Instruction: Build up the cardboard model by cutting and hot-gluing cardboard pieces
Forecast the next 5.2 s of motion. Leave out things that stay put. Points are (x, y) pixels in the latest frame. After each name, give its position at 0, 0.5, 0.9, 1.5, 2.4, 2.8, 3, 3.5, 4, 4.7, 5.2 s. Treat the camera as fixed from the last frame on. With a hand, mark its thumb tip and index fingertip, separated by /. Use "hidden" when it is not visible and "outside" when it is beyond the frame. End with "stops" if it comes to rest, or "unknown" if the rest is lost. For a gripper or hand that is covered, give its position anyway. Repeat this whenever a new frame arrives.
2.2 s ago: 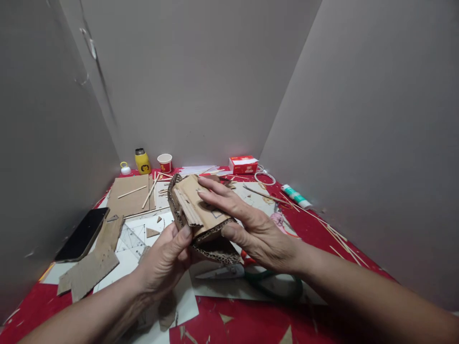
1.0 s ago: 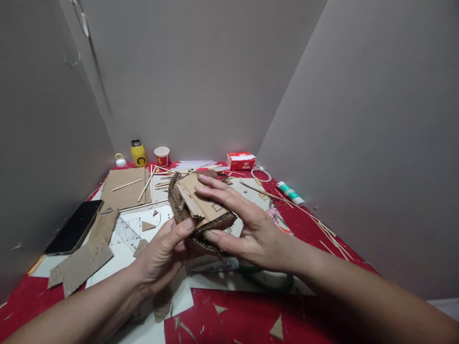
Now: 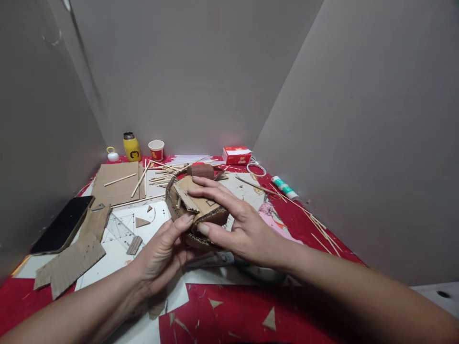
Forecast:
brown cardboard boat model with printed roof: (195, 206) (192, 207) (189, 201) (196, 207) (199, 200) (195, 213) (196, 212) (191, 216) (193, 215) (193, 211) (194, 210)
left hand: (195, 215)/(208, 211) (195, 213)/(206, 208) (183, 204)/(195, 200) (191, 213)/(200, 201) (184, 205)/(194, 205) (157, 232)/(154, 231) (162, 247)/(173, 241) (178, 237)/(186, 234) (182, 234)/(188, 231) (189, 229)/(195, 210) (189, 230)/(198, 214)
right hand: (200, 227)/(189, 195) (199, 229)/(186, 194) (242, 217)/(232, 183) (215, 221)/(206, 199) (212, 210)/(214, 214) (215, 213)/(210, 215) (200, 194)/(190, 185) (182, 201)/(174, 188) (186, 200)/(178, 183) (197, 228)/(186, 204) (199, 227)/(185, 206)

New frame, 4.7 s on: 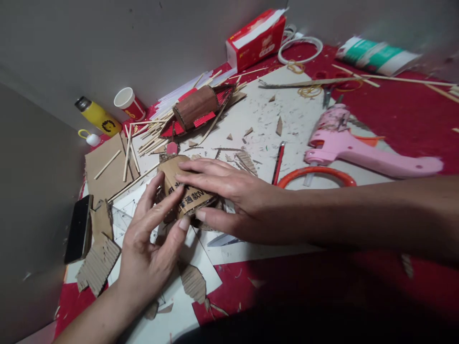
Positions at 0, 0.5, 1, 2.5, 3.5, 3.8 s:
left hand: (186, 219)/(186, 188) (189, 218)/(192, 193) (189, 217)/(191, 198) (185, 216)/(189, 199) (186, 208)/(191, 179) (183, 205)/(190, 180)
right hand: (200, 211)/(173, 182) (201, 210)/(171, 186) (200, 211)/(170, 188) (197, 215)/(167, 187) (214, 196)/(203, 174) (212, 192)/(194, 157)

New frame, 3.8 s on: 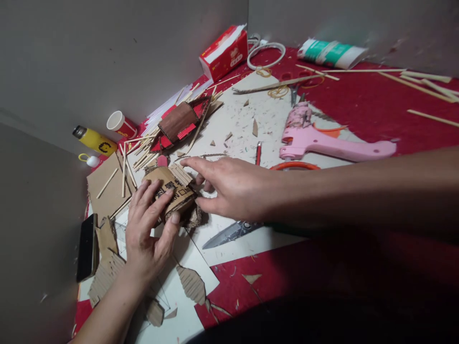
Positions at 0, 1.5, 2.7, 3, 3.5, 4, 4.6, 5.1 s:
brown cardboard boat model with printed roof: (171, 193) (169, 195) (168, 201) (167, 201) (169, 200) (162, 202) (159, 213) (202, 222)
left hand: (174, 215)/(175, 192) (144, 197)/(126, 172) (176, 239)/(158, 176) (177, 228)/(164, 181) (180, 224)/(165, 181) (170, 221)/(154, 182) (171, 258)/(112, 186) unknown
right hand: (198, 199)/(180, 170) (195, 203)/(202, 200) (198, 209)/(203, 209) (193, 213)/(200, 210) (206, 212)/(204, 215) (198, 217)/(202, 213) (205, 229)/(196, 230) (278, 253)/(242, 236)

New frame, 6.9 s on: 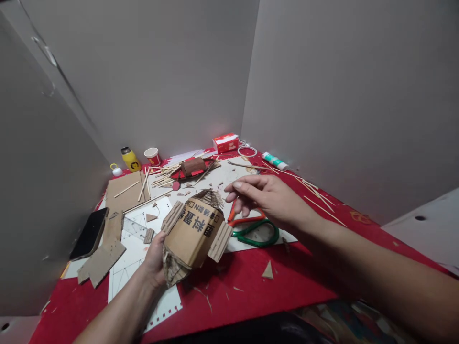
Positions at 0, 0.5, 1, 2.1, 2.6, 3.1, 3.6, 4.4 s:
brown cardboard boat model with printed roof: (194, 234) (192, 235) (190, 235) (197, 234) (198, 235) (197, 235) (187, 222) (181, 216)
right hand: (227, 185)/(225, 193) (220, 200)/(214, 198) (219, 215)/(206, 210) (212, 212)/(205, 205) (213, 212)/(210, 208) (211, 214)/(207, 209) (225, 195)/(227, 188) (202, 235)/(206, 186)

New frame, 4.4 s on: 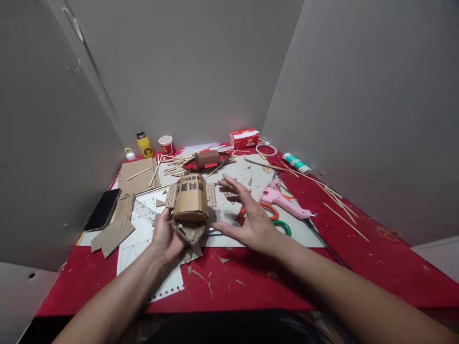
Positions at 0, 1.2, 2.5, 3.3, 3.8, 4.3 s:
brown cardboard boat model with printed roof: (190, 204) (206, 189) (188, 192) stops
cardboard paddle with wooden stick handle: hidden (181, 245) (183, 246) (168, 191) (171, 187) (173, 185)
left hand: (177, 205)/(191, 198) (180, 181)/(183, 186) (184, 255)/(177, 252) (162, 202)/(170, 189) (165, 198)/(173, 187) (172, 194)/(173, 183)
right hand: (213, 224)/(224, 176) (214, 204)/(211, 162) unknown

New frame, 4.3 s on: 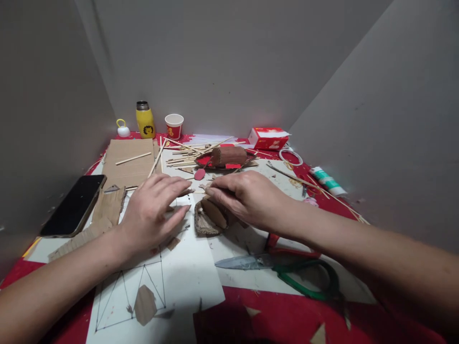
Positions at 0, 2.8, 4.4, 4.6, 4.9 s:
cardboard paddle with wooden stick handle: (192, 190) (200, 213) (209, 218) (210, 218) (215, 218)
pink hot glue gun: hidden (248, 270) hidden hidden (346, 220)
left hand: (186, 203)/(192, 187) (199, 216)/(199, 219) (203, 222)/(205, 225) (203, 223)/(207, 222) (203, 225)/(210, 221)
right hand: (209, 192)/(216, 203) (263, 293)/(249, 265) unknown

